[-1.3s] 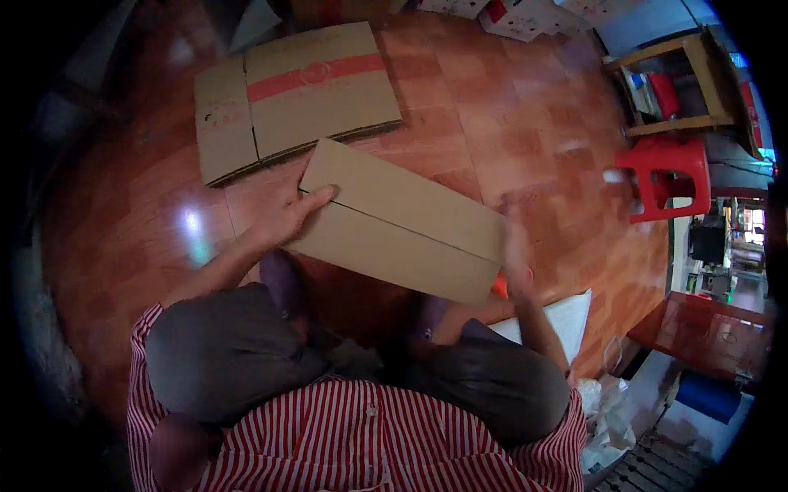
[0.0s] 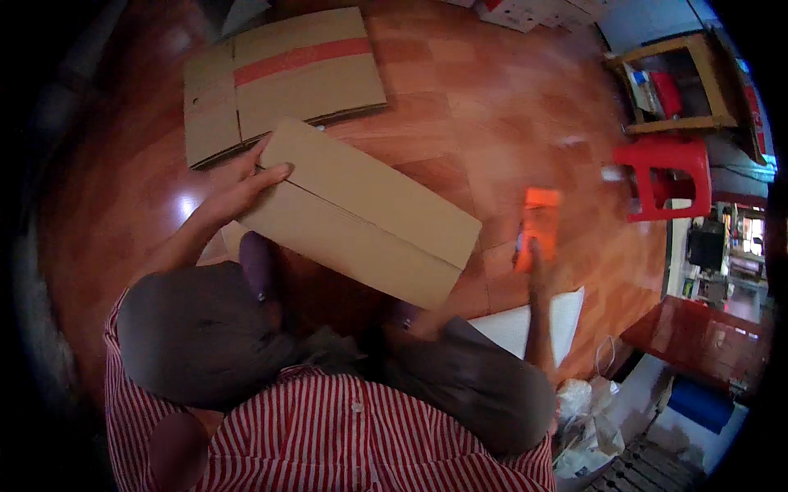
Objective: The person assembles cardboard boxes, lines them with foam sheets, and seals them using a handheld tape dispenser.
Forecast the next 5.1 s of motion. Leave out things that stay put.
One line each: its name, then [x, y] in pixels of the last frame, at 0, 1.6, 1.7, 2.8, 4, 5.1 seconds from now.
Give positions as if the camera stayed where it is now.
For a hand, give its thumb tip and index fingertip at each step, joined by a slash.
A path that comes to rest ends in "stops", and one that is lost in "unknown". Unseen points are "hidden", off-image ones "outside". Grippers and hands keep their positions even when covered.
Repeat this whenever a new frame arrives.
brown cardboard box with red stripe: [359, 215] [313, 203] [313, 203] [356, 202] [339, 199] [378, 222]
orange tape dispenser: [538, 225] [422, 219] [423, 223] [378, 204] [363, 205] [515, 306]
left hand: [288, 169]/[284, 137] [272, 125]/[272, 129] [256, 121]/[257, 125] [286, 149]/[291, 153] [286, 199]/[315, 117] [287, 208]/[304, 129]
right hand: [535, 242]/[537, 239] [439, 262]/[435, 240] [438, 262]/[434, 241] [385, 231]/[398, 222] [373, 224]/[389, 211] [533, 331]/[527, 317]

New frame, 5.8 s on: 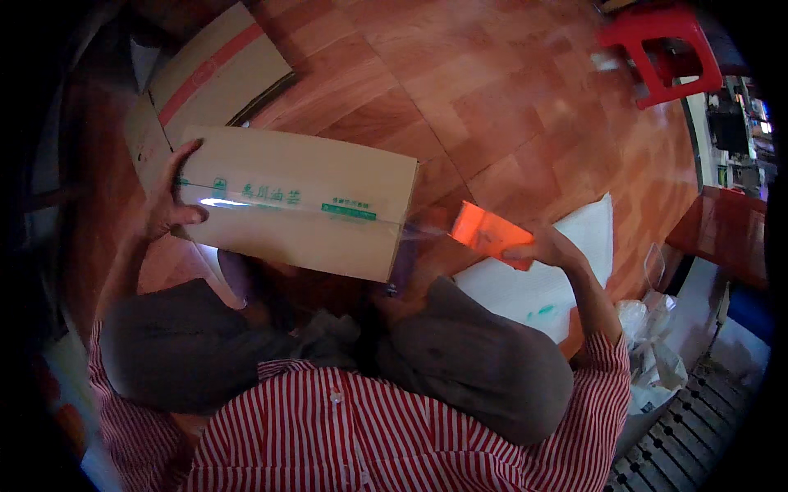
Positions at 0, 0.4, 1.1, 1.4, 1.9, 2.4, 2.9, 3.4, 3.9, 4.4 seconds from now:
brown cardboard box with red stripe: [295, 203] [299, 205] [296, 186] [300, 178] [297, 158] [290, 169] [308, 159] [280, 169] stops
orange tape dispenser: [494, 235] [449, 221] [483, 164] [484, 179] [484, 179] [464, 178] [478, 162] [288, 198] [288, 200] [430, 179]
left hand: [204, 221]/[199, 143] [208, 184]/[203, 143] [203, 184]/[198, 146] [196, 179]/[185, 141] [192, 187]/[206, 172] [220, 269]/[220, 233] [225, 227]/[225, 233] [242, 152]/[280, 133] [229, 141]/[235, 140] [197, 127]/[199, 132]
right hand: [507, 255]/[510, 244] [453, 235]/[466, 228] [471, 182]/[488, 173] [411, 162]/[417, 137] [395, 120]/[384, 120] [478, 141]/[498, 136] [476, 183]/[492, 180] [385, 265]/[396, 204] [388, 239]/[391, 204] [495, 209]/[495, 192]

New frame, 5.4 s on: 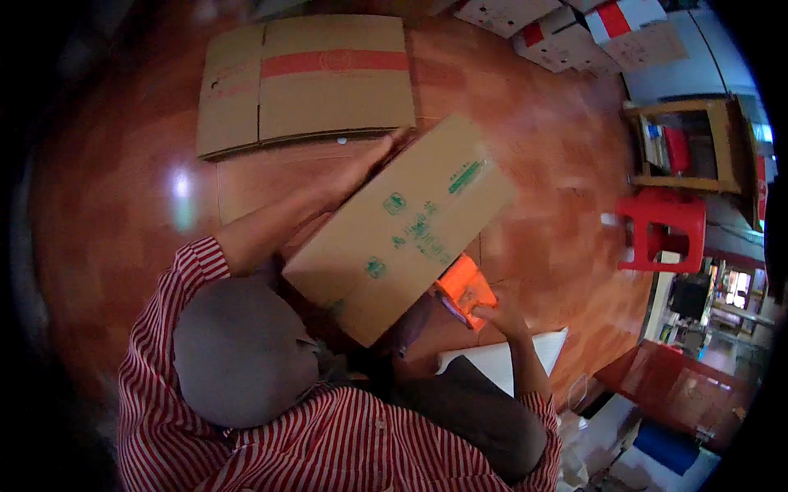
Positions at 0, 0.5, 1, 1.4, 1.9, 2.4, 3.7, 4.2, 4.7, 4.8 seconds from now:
brown cardboard box with red stripe: [399, 229] [406, 247] [417, 251] [411, 249] [405, 247] [395, 251] [470, 213] stops
orange tape dispenser: [465, 290] [431, 300] [446, 336] [418, 295] [470, 273] [491, 301] stops
white foam sheet: [502, 360] [502, 360] [502, 360] [502, 360] [502, 360] [502, 360] [502, 360] [489, 372] [515, 398] [526, 401]
left hand: [388, 141]/[399, 135] [437, 191]/[456, 153] [434, 223]/[462, 176] unknown
right hand: [473, 313]/[470, 302] [432, 324]/[433, 312] [447, 354]/[446, 341] [418, 308]/[433, 312] [454, 291]/[466, 291] [435, 250]/[438, 236] [527, 341]/[539, 340] [468, 378]/[468, 378] [554, 402]/[556, 400] [578, 392]/[579, 392]

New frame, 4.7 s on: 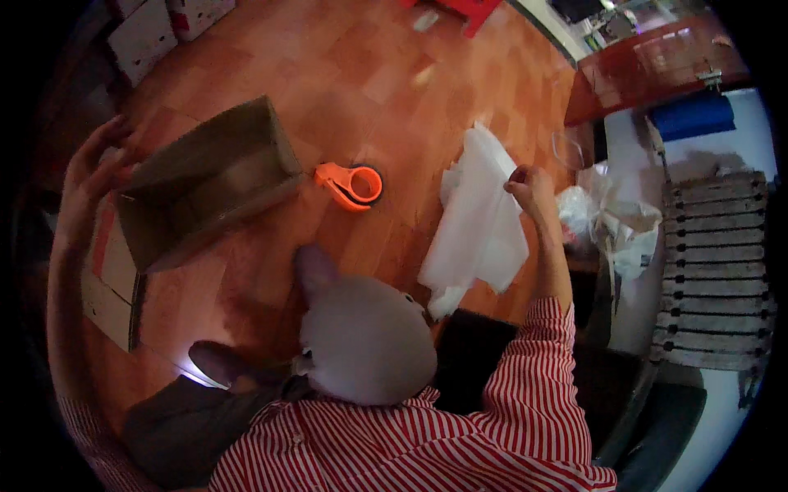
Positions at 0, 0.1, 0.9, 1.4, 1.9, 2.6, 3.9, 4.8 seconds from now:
white foam sheet: [478, 221] [476, 218] [144, 103] [129, 65] [149, 33] [119, 76] [194, 200] [217, 216]
left hand: [125, 156]/[129, 120] [148, 168]/[153, 122] [170, 145]/[171, 113] [52, 107]/[69, 75] unknown
right hand: [510, 187]/[513, 183] [505, 157]/[509, 156] outside outside [312, 5]/[325, 7] outside [315, 183]/[297, 180] [245, 149]/[228, 138]

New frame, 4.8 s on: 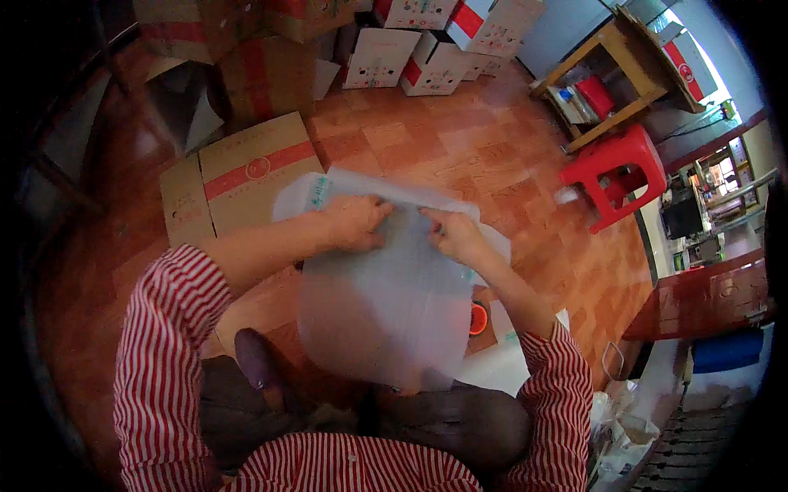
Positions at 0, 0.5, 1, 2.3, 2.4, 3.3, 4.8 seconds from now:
brown cardboard box with red stripe: [394, 248] [394, 248] [392, 242] outside outside hidden hidden
white foam sheet: [388, 271] [396, 238] [399, 230] hidden hidden hidden hidden
brown cardboard box with red stripe: [240, 182] [240, 182] [240, 182] [240, 182] [240, 182] [237, 196] [316, 285]
left hand: [375, 244]/[384, 212] [361, 259]/[370, 233] [365, 259]/[370, 240] [246, 226]/[253, 214] [249, 226]/[255, 215] [179, 235]/[174, 230] [269, 261]/[261, 271]
right hand: [435, 237]/[425, 216] [422, 271]/[414, 253] [451, 298]/[443, 279] unknown

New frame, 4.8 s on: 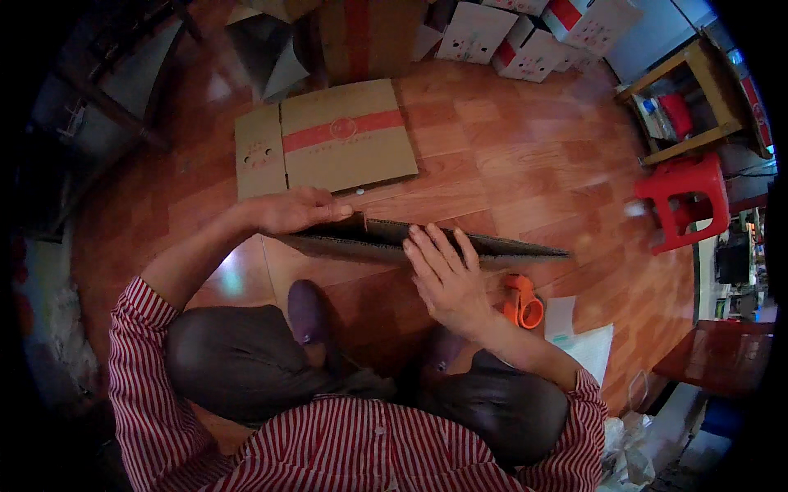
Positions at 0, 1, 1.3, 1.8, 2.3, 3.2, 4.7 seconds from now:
brown cardboard box with red stripe: [400, 244] [419, 242] [425, 251] [417, 254] [415, 241] [408, 250] [411, 263]
left hand: [351, 212]/[337, 222] [331, 180]/[348, 159] [373, 221]/[385, 216] [377, 224]/[388, 218] [367, 206]/[377, 199] [358, 242]/[352, 189] [330, 213]/[323, 195]
right hand: [429, 276]/[418, 242] [476, 295]/[493, 302] [442, 289]/[463, 293] [459, 274]/[473, 267] [448, 309]/[474, 302] [434, 218]/[442, 190] [505, 263]/[497, 263]

